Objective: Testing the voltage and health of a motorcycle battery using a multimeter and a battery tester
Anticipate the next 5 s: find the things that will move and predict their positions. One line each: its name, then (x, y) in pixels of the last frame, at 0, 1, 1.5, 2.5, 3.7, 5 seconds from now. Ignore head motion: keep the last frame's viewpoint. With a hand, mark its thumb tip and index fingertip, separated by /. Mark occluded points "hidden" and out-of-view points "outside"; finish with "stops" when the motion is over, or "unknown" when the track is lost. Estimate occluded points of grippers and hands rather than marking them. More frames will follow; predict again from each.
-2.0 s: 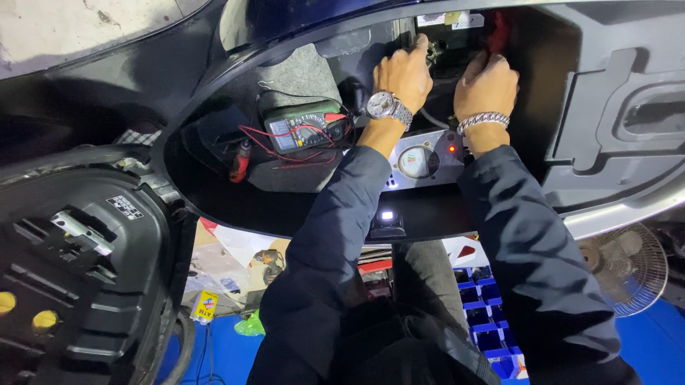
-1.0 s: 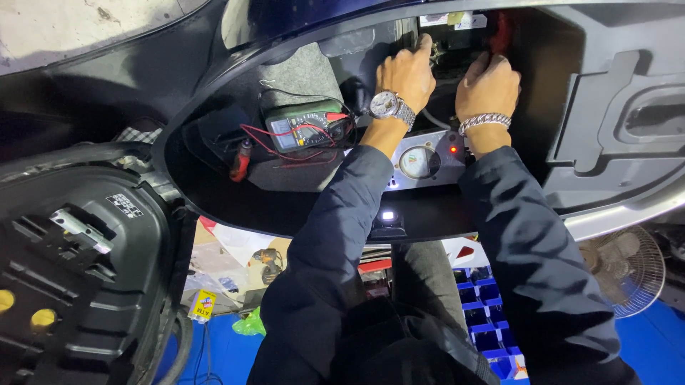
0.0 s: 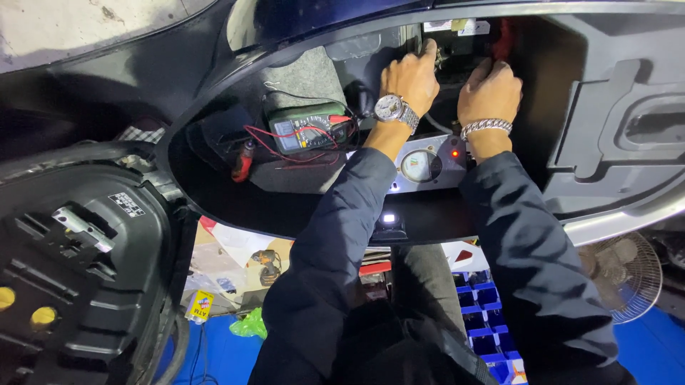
silver battery load tester with dial: (427, 165) (427, 165) (422, 167) (494, 306) (523, 222) (515, 165)
yellow jumper cable with red and black clamps: hidden hidden hidden hidden (499, 173) (525, 117)
left hand: (426, 76)/(430, 41) (416, 109)/(399, 98) (441, 160)/(423, 141) outside (489, 233)/(503, 213) (528, 129)/(533, 124)
right hand: (487, 60)/(485, 76) (491, 94)/(484, 102) (472, 151)/(473, 155) outside (538, 243)/(522, 240) (505, 178)/(502, 176)

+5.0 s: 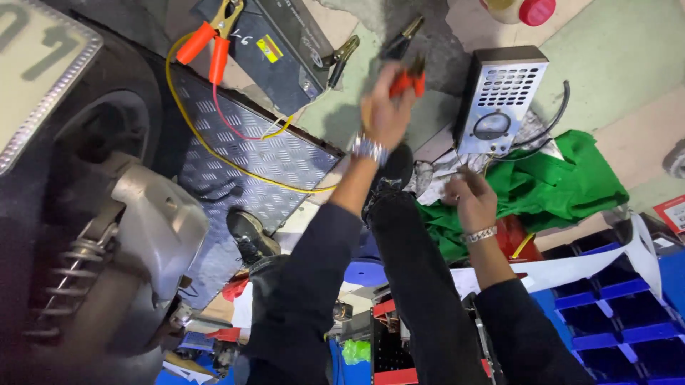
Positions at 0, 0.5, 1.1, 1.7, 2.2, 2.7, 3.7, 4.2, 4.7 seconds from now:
yellow jumper cable with red and black clamps: (252, 176) (269, 205) hidden outside outside outside outside outside outside
left hand: (405, 86)/(406, 70) (388, 262)/(381, 238) outside outside outside outside outside outside outside
right hand: (451, 177)/(457, 168) (344, 173)/(351, 175) unknown

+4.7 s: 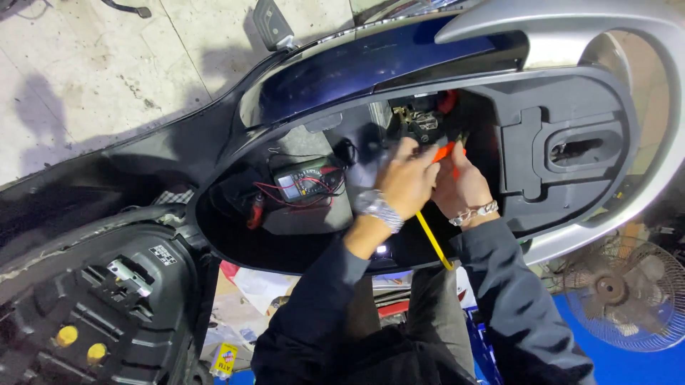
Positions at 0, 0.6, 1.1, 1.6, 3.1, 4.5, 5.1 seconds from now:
yellow jumper cable with red and black clamps: (430, 235) (412, 223) (409, 225) (366, 217) (320, 194) (334, 184) (343, 215)
left hand: (440, 165)/(435, 153) (431, 115)/(427, 105) (444, 116)/(433, 108) (425, 103)/(416, 100) (422, 110)/(423, 111) (415, 91)/(406, 104) (483, 224)/(480, 221)
right hand: (459, 145)/(434, 149) (421, 154)/(429, 157) (423, 162)/(460, 161) (424, 153)/(433, 170) (433, 143)/(437, 142) (413, 126)/(414, 138) (507, 266)/(528, 238)

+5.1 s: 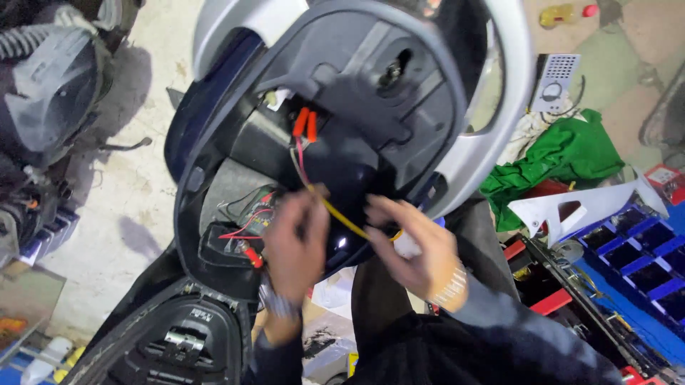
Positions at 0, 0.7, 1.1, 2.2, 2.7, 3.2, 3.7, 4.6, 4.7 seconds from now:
yellow jumper cable with red and black clamps: (340, 216) (345, 189) (345, 189) (370, 132) (378, 100) (419, 95) (417, 95) (375, 232) (375, 232)
left hand: (326, 203)/(330, 199) (484, 114)/(469, 89) (471, 79)/(467, 84) (463, 26)/(449, 12) (461, 28)/(450, 21) outside outside (536, 76)/(524, 59) (551, 99)/(536, 85)
right hand: (376, 229)/(376, 194) (493, 98)/(490, 102) (489, 57)/(477, 72) (480, 55)/(482, 64) (481, 52)/(484, 61) (474, 51)/(473, 59) (471, 48)/(477, 54) (523, 71)/(509, 87) (514, 98)/(507, 107)

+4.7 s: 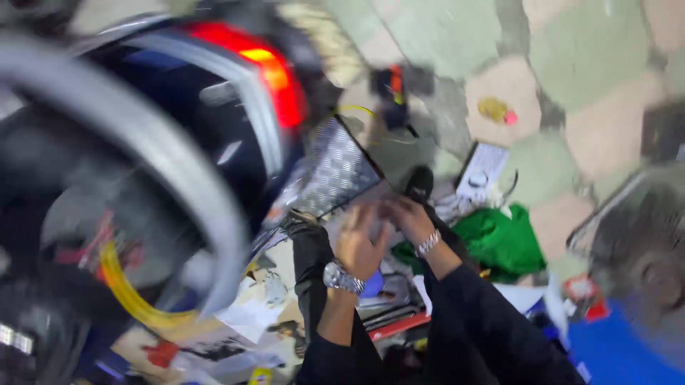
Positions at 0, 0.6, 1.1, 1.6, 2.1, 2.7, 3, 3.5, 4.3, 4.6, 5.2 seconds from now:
black hinged scooter seat: hidden outside outside (80, 244) (127, 215) (93, 240) stops
left hand: (390, 220)/(379, 202) outside outside outside (100, 377)/(13, 384) outside outside outside outside outside outside
right hand: (386, 197)/(384, 202) outside outside (70, 380)/(113, 352) (142, 344)/(213, 300) outside outside outside outside outside outside

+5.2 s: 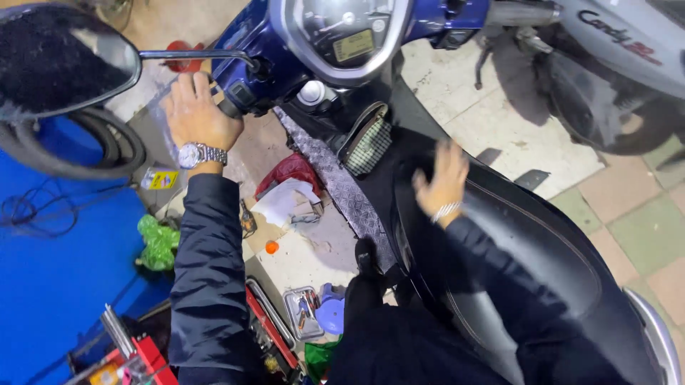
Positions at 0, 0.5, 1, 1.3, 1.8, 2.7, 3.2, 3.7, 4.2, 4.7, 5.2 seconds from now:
black hinged scooter seat: (514, 262) (514, 262) (514, 262) (527, 298) (573, 331) (360, 68) (356, 91) stops
left hand: (233, 112)/(208, 86) (315, 147)/(292, 136) (415, 281)/(425, 268) (421, 293)/(429, 277) (421, 317)/(433, 275) (308, 185)/(264, 153) (433, 273)/(436, 261) (463, 282)/(455, 279) stops
right hand: (417, 173)/(439, 142) (396, 275)/(406, 266) (519, 384)/outside outside outside (375, 341)/(391, 305) outside outside outside stops

